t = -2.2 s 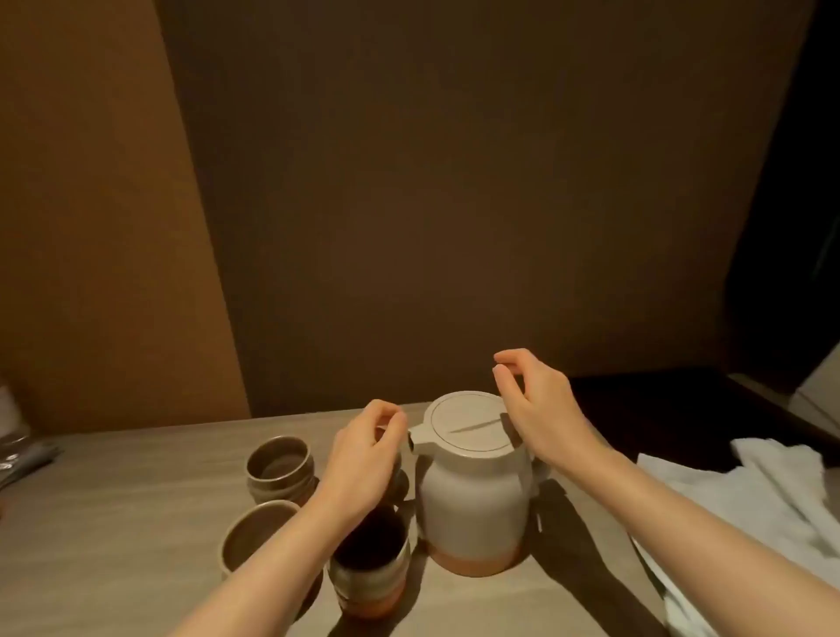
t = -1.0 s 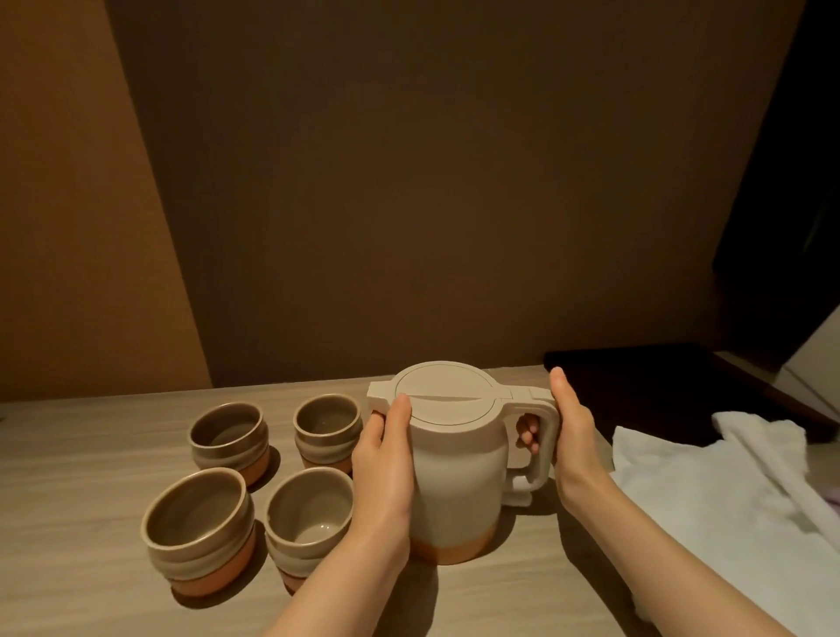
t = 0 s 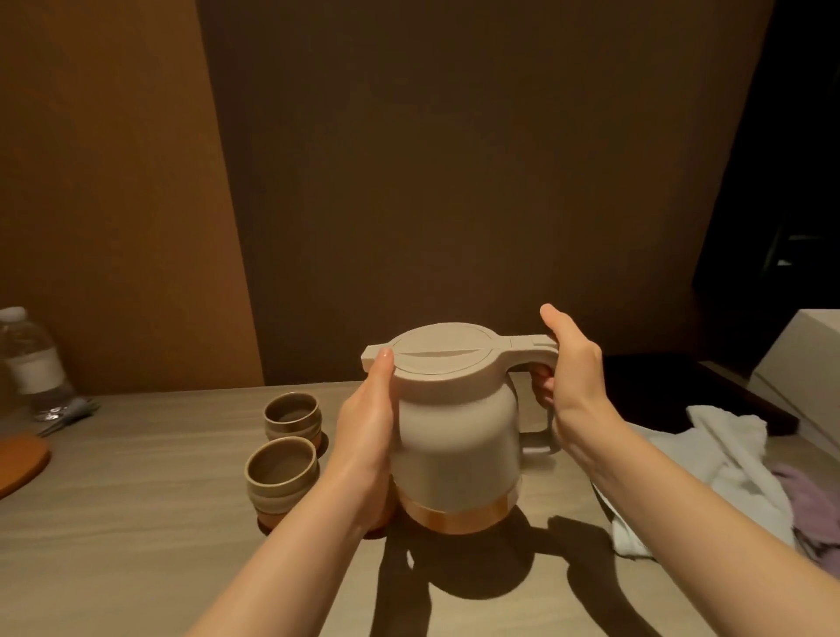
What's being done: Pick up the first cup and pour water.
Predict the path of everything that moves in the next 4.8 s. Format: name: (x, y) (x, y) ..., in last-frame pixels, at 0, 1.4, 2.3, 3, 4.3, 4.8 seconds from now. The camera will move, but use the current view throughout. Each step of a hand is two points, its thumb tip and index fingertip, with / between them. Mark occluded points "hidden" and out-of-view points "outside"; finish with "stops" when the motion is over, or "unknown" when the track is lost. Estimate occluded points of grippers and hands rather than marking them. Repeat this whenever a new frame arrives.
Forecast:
white kettle with orange base: (453, 428) (483, 472) (459, 501) (460, 513) (453, 525) (449, 525)
beige ceramic cup with orange base: (382, 510) (369, 477) (330, 439) (331, 451) (330, 477) (328, 481)
left hand: (389, 347)/(410, 354) (409, 484)/(346, 443) (355, 494)/(333, 396) (356, 508)/(334, 406) (364, 527)/(325, 430) (363, 531)/(324, 437)
right hand: (545, 306)/(536, 356) (581, 339)/(566, 388) (543, 343)/(538, 396) (534, 351)/(528, 398) (503, 377)/(508, 415) (501, 381)/(508, 417)

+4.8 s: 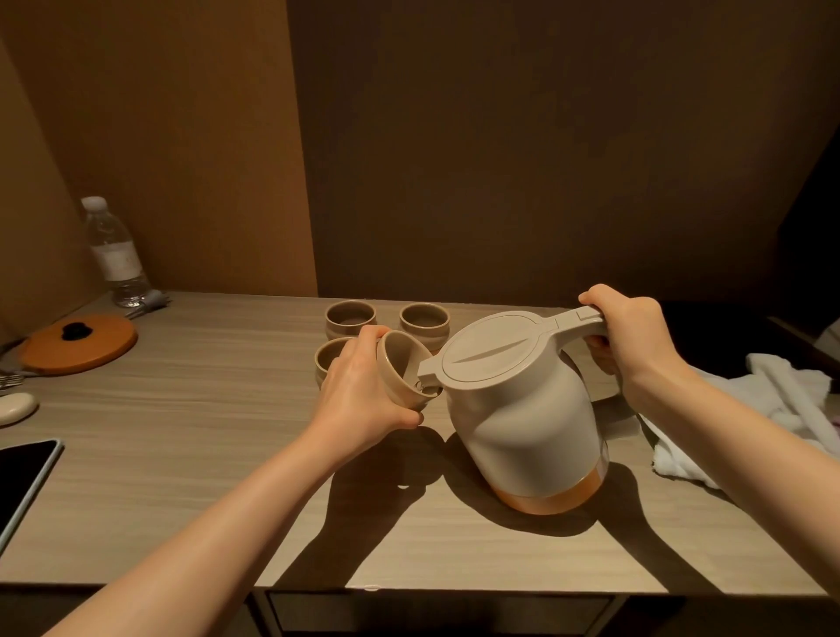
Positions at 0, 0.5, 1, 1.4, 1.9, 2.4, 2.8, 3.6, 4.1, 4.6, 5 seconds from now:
white kettle with orange base: (522, 412) (521, 413) (517, 411) (514, 412) (511, 411) (511, 410) (510, 411) (508, 409) (523, 413) (541, 421) (539, 411)
beige ceramic cup with orange base: (400, 370) (398, 373) (393, 377) (392, 381) (388, 384) (386, 387) (388, 388) (387, 391) (403, 394) (430, 390) (427, 383)
left hand: (429, 418)/(395, 333) (427, 418)/(392, 334) (424, 422)/(385, 339) (423, 424)/(383, 340) (422, 427)/(379, 345) (422, 427)/(377, 348) (425, 428)/(378, 350) (426, 431)/(374, 353) (444, 432)/(385, 356) (472, 414)/(405, 349) (466, 401)/(404, 348)
right hand: (581, 292)/(586, 326) (579, 292)/(585, 328) (569, 289)/(576, 324) (565, 289)/(571, 323) (559, 287)/(566, 321) (558, 287)/(565, 322) (558, 286)/(564, 321) (554, 284)/(559, 321) (587, 295)/(596, 329) (633, 318)/(629, 355) (636, 319)/(629, 351)

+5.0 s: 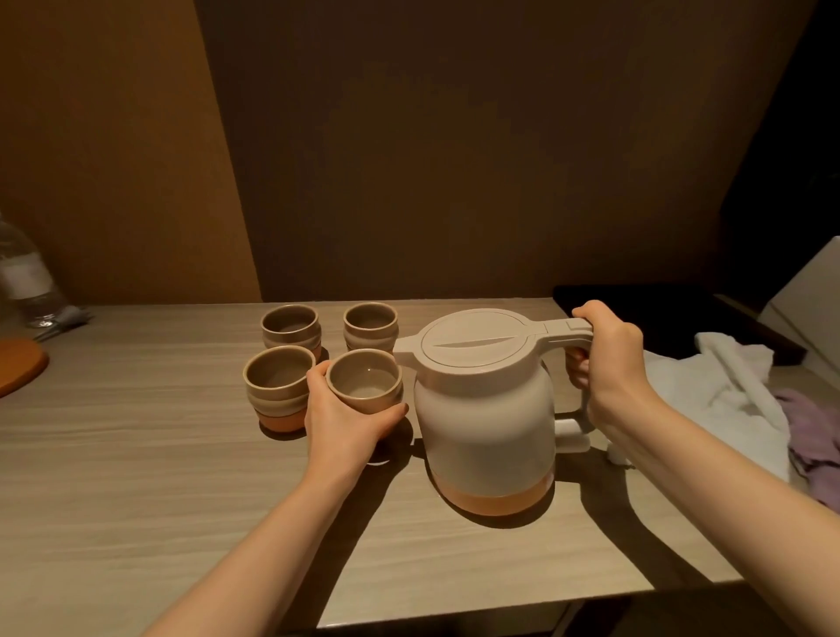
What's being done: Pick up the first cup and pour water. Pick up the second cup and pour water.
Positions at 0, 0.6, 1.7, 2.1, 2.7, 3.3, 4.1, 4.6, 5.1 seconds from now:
white kettle with orange base: (484, 412) (486, 410) (484, 412) (485, 412) (484, 413) (484, 427) (473, 427) (461, 426) (454, 420)
beige ceramic cup with orange base: (365, 391) (375, 383) (370, 408) stops
beige ceramic cup with orange base: (280, 390) (280, 390) (280, 390) (285, 386) (274, 388) (312, 412) (336, 387) (332, 391) (322, 397)
left hand: (410, 407)/(341, 355) (418, 395)/(353, 353) (307, 390)/(247, 353) (320, 392)/(243, 356) (316, 399)/(243, 351) (358, 446)/(294, 367) (369, 439)/(329, 338) (359, 443)/(321, 350) (352, 446)/(312, 354)
right hand: (577, 309)/(570, 342) (581, 315)/(575, 347) (578, 312)/(570, 346) (578, 314)/(573, 348) (578, 315)/(568, 350) (580, 325)/(574, 363) (554, 311)/(556, 349) (532, 299)/(547, 346) (511, 290)/(522, 324)

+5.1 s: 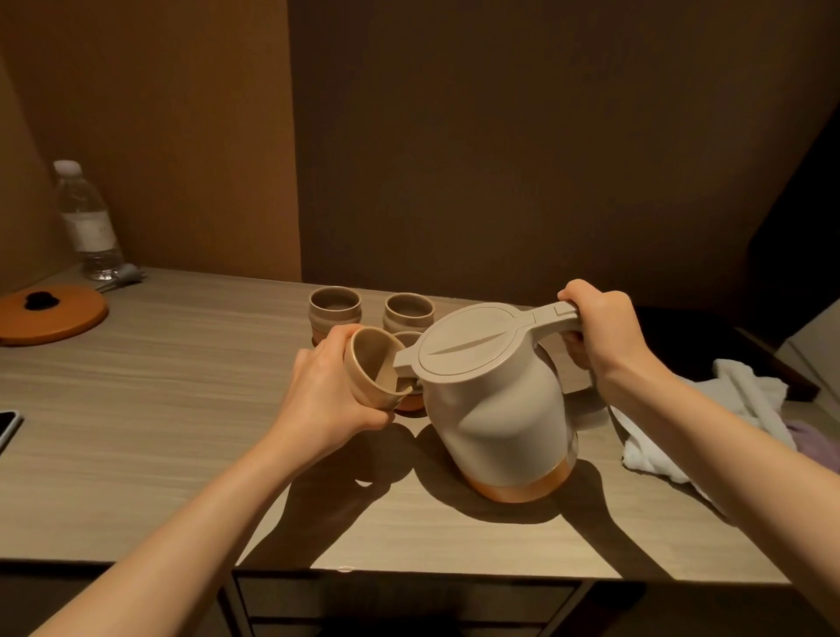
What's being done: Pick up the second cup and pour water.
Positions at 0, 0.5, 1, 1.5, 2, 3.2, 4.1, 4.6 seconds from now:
white kettle with orange base: (495, 402) (489, 400) (484, 398) (481, 398) (481, 397) (479, 398) (473, 398) (472, 397)
beige ceramic cup with orange base: (373, 369) (368, 372) (365, 375) (362, 376) (360, 377) (358, 380) (352, 383) (352, 384)
left hand: (397, 416)/(368, 329) (391, 417)/(363, 331) (391, 420)/(362, 336) (389, 421)/(360, 337) (388, 422)/(359, 338) (386, 424)/(357, 341) (383, 428)/(352, 346) (383, 429)/(350, 348)
right hand: (560, 291)/(570, 322) (547, 284)/(558, 313) (536, 280)/(547, 312) (532, 276)/(536, 310) (532, 276)/(537, 310) (527, 274)/(529, 309) (516, 271)/(523, 308) (512, 268)/(520, 307)

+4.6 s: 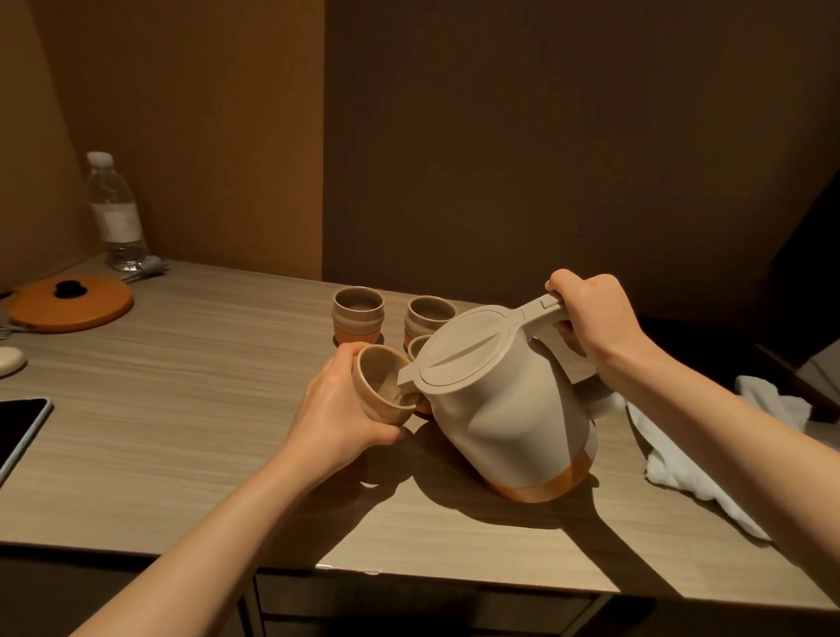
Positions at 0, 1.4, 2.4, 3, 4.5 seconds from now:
white kettle with orange base: (504, 405) (499, 405) (500, 404) (502, 406) (541, 421)
left hand: (411, 432)/(381, 349) (405, 438)/(374, 352) (408, 440)/(375, 358) (413, 440)/(376, 359) (419, 410)/(362, 341)
right hand: (549, 276)/(557, 317) (539, 275)/(545, 316) (540, 274)/(549, 315) (548, 276)/(553, 321) (635, 321)/(631, 355)

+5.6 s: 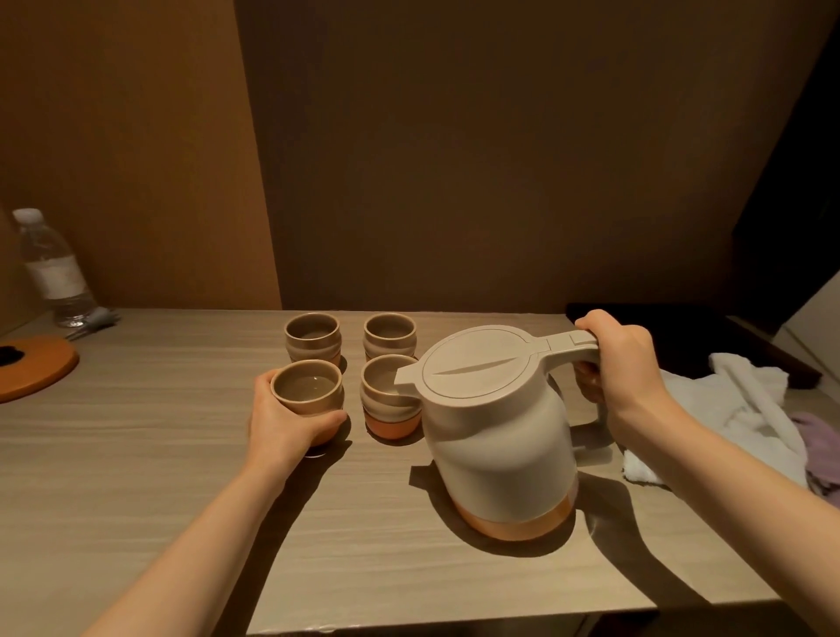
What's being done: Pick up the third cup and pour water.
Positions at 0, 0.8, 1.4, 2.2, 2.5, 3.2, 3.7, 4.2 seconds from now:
white kettle with orange base: (496, 433) (499, 436) (499, 430) (502, 432) (500, 434) (498, 451) (493, 451) (485, 449)
beige ceramic cup with orange base: (390, 336) (390, 336) (392, 336) (385, 297) (367, 289) (334, 424) (350, 409) (345, 408)
left hand: (349, 417)/(292, 369) (387, 331)/(355, 295) (411, 348)/(370, 320) (408, 297)/(364, 262) (397, 288)/(345, 247) (373, 444)/(322, 374) (392, 454)/(351, 368) (377, 454)/(342, 361)
right hand: (577, 319)/(578, 359) (577, 324)/(577, 364) (580, 322)/(590, 368) (582, 326)/(589, 367) (579, 325)/(586, 368) (576, 331)/(585, 374) (562, 321)/(575, 367) (545, 313)/(563, 359)

